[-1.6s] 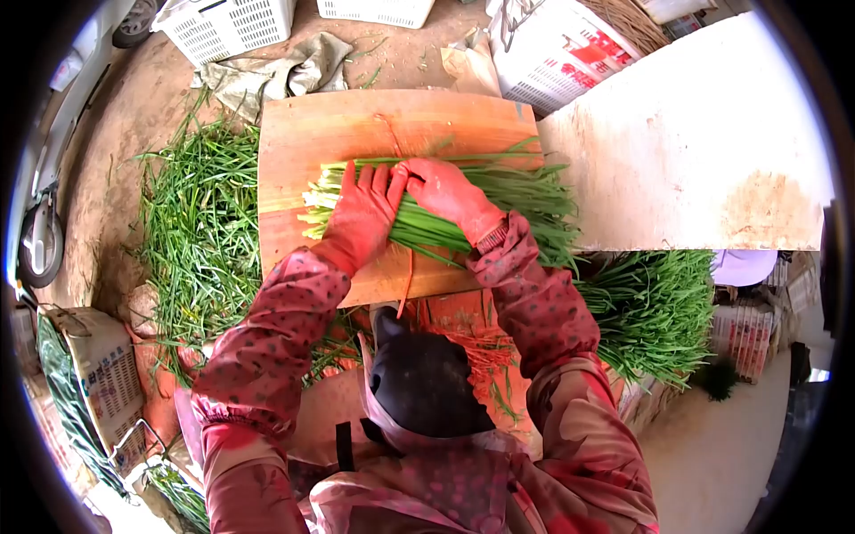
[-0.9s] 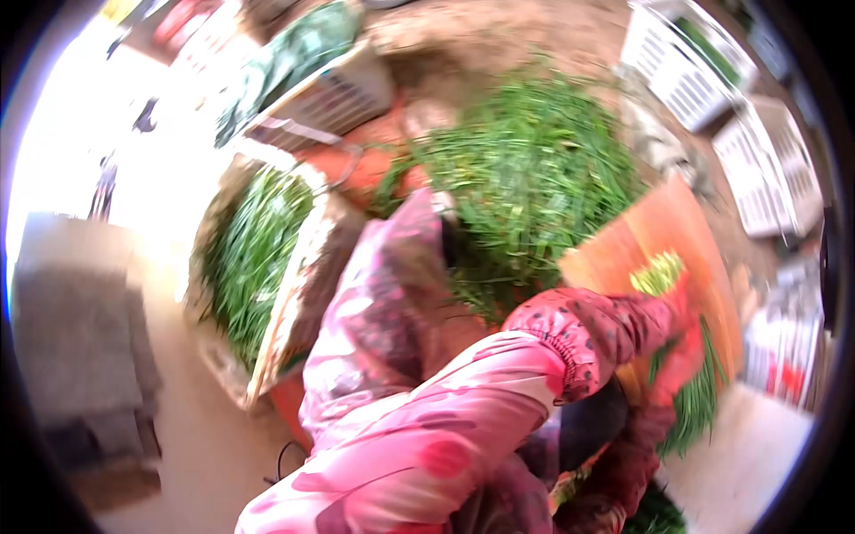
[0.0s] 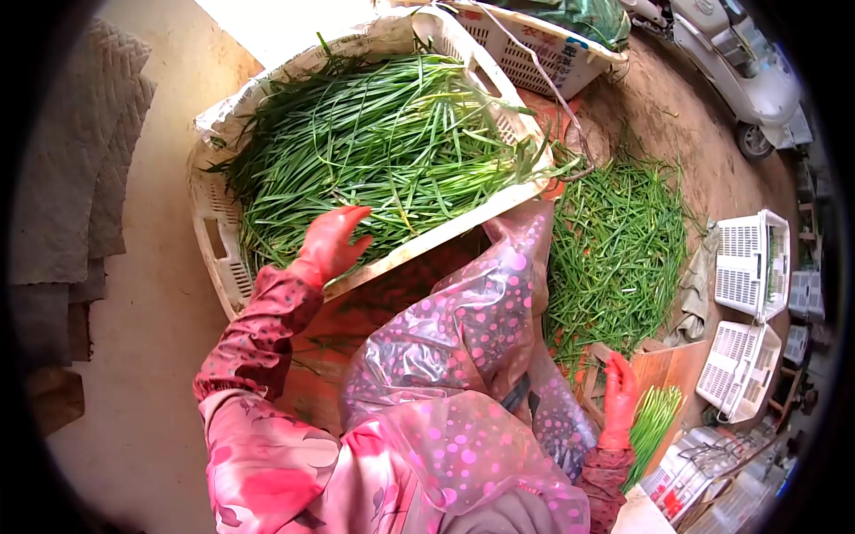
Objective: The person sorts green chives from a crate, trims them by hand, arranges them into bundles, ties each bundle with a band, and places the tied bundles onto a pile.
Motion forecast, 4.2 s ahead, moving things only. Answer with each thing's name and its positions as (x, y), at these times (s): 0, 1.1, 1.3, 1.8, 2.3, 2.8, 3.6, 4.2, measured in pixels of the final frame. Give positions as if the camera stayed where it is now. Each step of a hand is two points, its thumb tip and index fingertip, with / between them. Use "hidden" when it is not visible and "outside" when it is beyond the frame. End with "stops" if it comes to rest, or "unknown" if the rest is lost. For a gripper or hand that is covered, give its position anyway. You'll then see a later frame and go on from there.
bunch of green chives: (421, 198) (449, 177) (442, 164) (427, 165) (426, 186) (438, 200) (414, 225) (422, 210)
left hand: (366, 238)/(368, 210) (453, 186)/(455, 166) (439, 180)/(446, 158) (420, 172)/(425, 142) (445, 222)/(435, 182) (431, 169)/(439, 162) (475, 201)/(470, 204) (422, 176)/(441, 189)
right hand: (614, 368)/(616, 355) (551, 217)/(555, 188) (495, 195)/(518, 153) (485, 125)/(482, 124) (452, 155)/(459, 142) (436, 174)/(473, 148) (422, 207)/(432, 193) (441, 171)/(453, 163)

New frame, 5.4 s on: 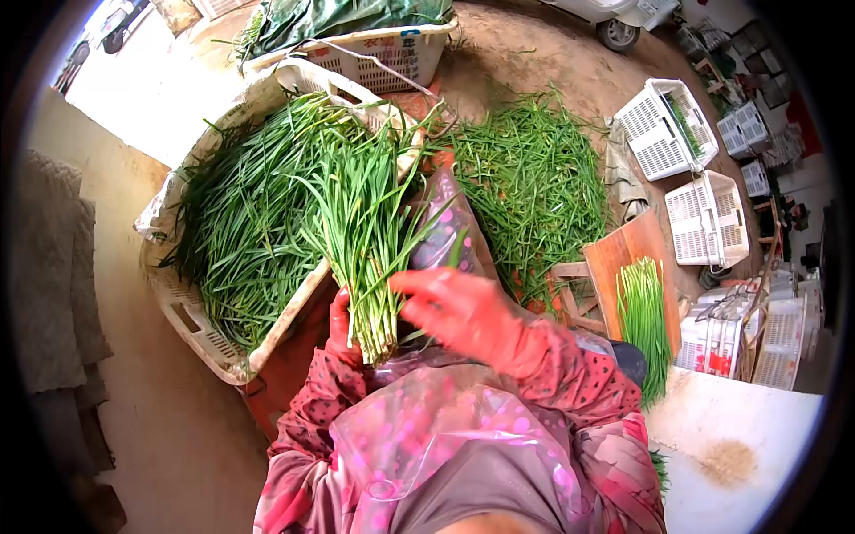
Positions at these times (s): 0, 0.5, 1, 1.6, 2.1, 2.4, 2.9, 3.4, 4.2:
bunch of green chives: (363, 247) (405, 252) (599, 151) (512, 227) (527, 195) (541, 214) (542, 246) (447, 258) (427, 271)
left hand: (342, 286)/(378, 271) (424, 321)/(435, 291) (593, 240)/(582, 193) (508, 252)/(510, 239) (518, 229)/(515, 207) (517, 230)/(517, 260) (527, 240)/(537, 254) (426, 325)/(426, 315) (402, 354)/(401, 335)
right hand: (413, 312)/(404, 290) (443, 219)/(404, 228) (585, 211)/(591, 181) (521, 237)/(519, 224) (521, 199)/(525, 193) (528, 216)/(527, 209) (522, 307)/(540, 266) (516, 239)/(482, 238) (468, 275)/(465, 281)

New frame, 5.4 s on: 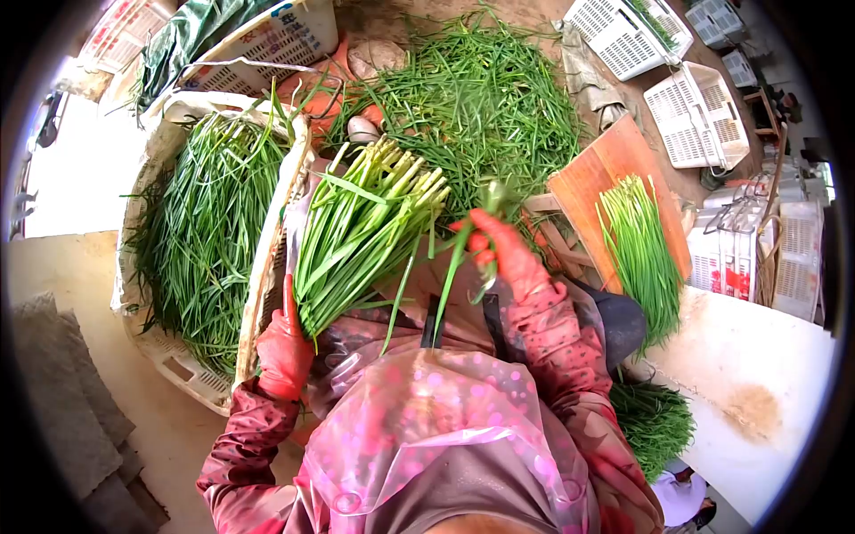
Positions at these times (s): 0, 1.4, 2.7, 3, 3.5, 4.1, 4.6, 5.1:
bunch of green chives: (350, 247) (352, 270) (353, 269) (356, 267) (356, 278) (363, 272) (329, 246) (323, 242)
left hand: (303, 331)/(282, 275) (306, 345)/(296, 300) (303, 344)/(295, 293) (300, 346)/(298, 292) (301, 346)/(301, 297) (315, 345)/(298, 300) (275, 322)/(253, 281) (299, 331)/(272, 294)
right hand: (476, 215)/(464, 228) (385, 263)/(402, 275) (385, 226)/(400, 242) (458, 150)/(454, 152) (424, 189)/(415, 180) (377, 155)/(372, 162) (386, 151)/(390, 149) (381, 192)/(392, 187)

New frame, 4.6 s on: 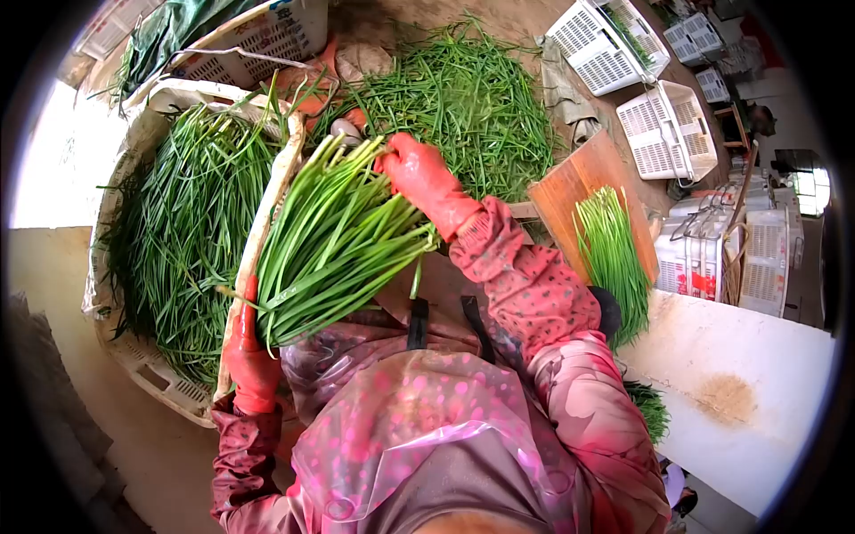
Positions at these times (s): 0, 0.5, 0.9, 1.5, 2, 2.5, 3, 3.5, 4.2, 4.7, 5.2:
bunch of green chives: (327, 247) (315, 244) (318, 244) (328, 252) (335, 259) (333, 261) (332, 264) (329, 266) (312, 263) (307, 263) (313, 266)
left hand: (269, 326)/(249, 282) (288, 335)/(263, 296) (292, 333)/(268, 298) (279, 322)/(261, 281) (276, 312)/(269, 278) (273, 325)/(270, 275) (276, 320)/(270, 279) (264, 323)/(266, 298) (282, 342)/(272, 315) stops
right hand: (385, 154)/(387, 153) (382, 194)/(391, 191) (388, 225)/(388, 222) (425, 192)/(402, 183) (461, 199)/(447, 208) (375, 213)/(357, 211) (468, 179)/(449, 177) (448, 180)/(428, 185) (407, 210)/(407, 209) (392, 215)/(392, 223) (396, 265)/(397, 279)

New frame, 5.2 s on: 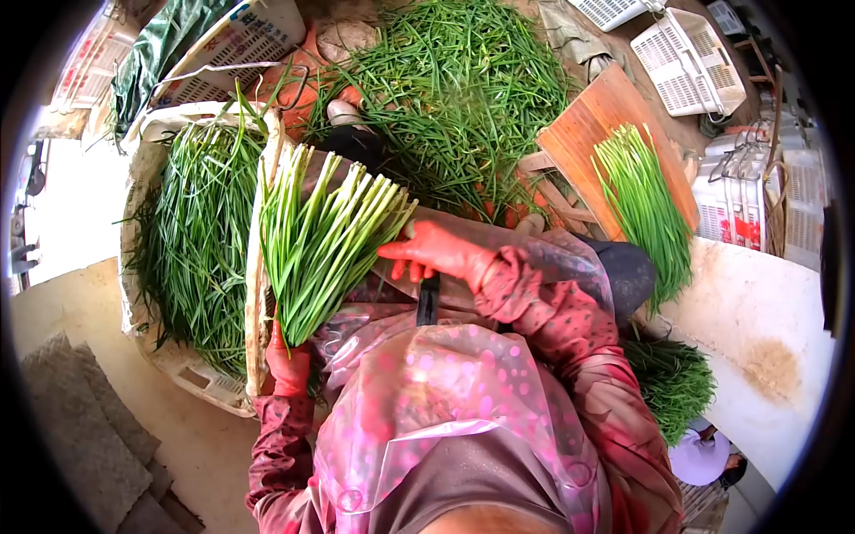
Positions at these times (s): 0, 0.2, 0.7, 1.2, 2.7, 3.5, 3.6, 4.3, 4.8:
bunch of green chives: (321, 251) (315, 257) (315, 260) (323, 259) (323, 245) (324, 272) stops
left hand: (297, 332)/(284, 310) (298, 331)/(287, 312) (292, 324)/(292, 308) (266, 316)/(274, 298) (275, 314)/(256, 277) (278, 327)/(264, 286) (279, 327)/(267, 285) (287, 331)/(271, 290) (285, 334)/(273, 291)
right hand: (387, 241)/(394, 255) (431, 202)/(426, 213) (413, 219)/(406, 226) (366, 221)/(344, 217) (338, 138)/(320, 142) (354, 203)/(357, 196) (371, 176)/(374, 170) (380, 178)/(390, 176) (315, 191)/(323, 190)

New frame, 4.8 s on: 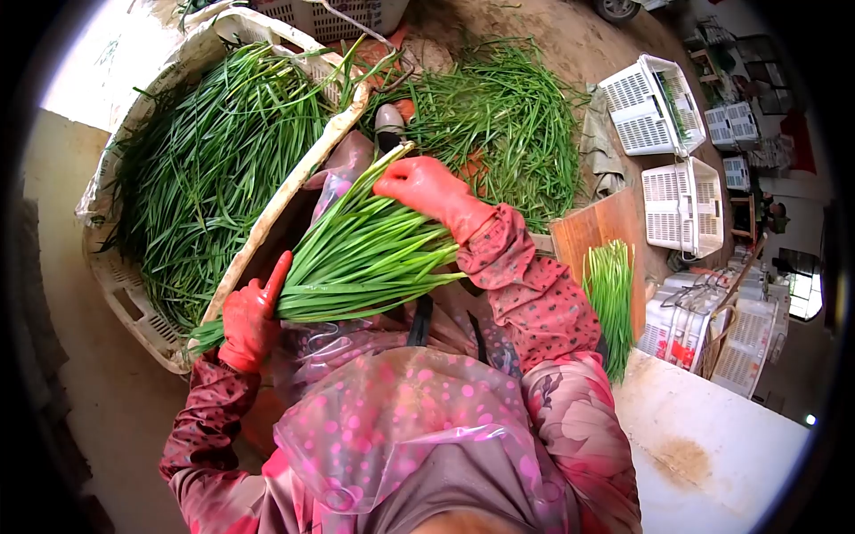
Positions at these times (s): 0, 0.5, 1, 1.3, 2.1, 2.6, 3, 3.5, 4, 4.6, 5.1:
bunch of green chives: (354, 260) (349, 260) (353, 268) (345, 267) (340, 269) (358, 264) (347, 273) (382, 263) (411, 274) (605, 239) (590, 287)
left hand: (273, 303)/(290, 254) (264, 311)/(284, 265) (277, 330)/(289, 282) (277, 321)/(285, 279) (284, 327)/(287, 281) (291, 339)/(288, 288) (302, 258)/(293, 222) (367, 227)/(364, 203) (387, 268)/(384, 234) (666, 207)/(660, 97) (610, 257)/(631, 163)
right hand: (387, 181)/(389, 184) (467, 195)/(471, 197) (481, 245)/(483, 226) (418, 255)/(413, 246) (391, 258)/(379, 245) (513, 229)/(524, 207) (455, 211)/(418, 194) (421, 184)/(417, 148) (489, 163)/(482, 157) (681, 144)/(678, 126) (651, 206)/(649, 186)

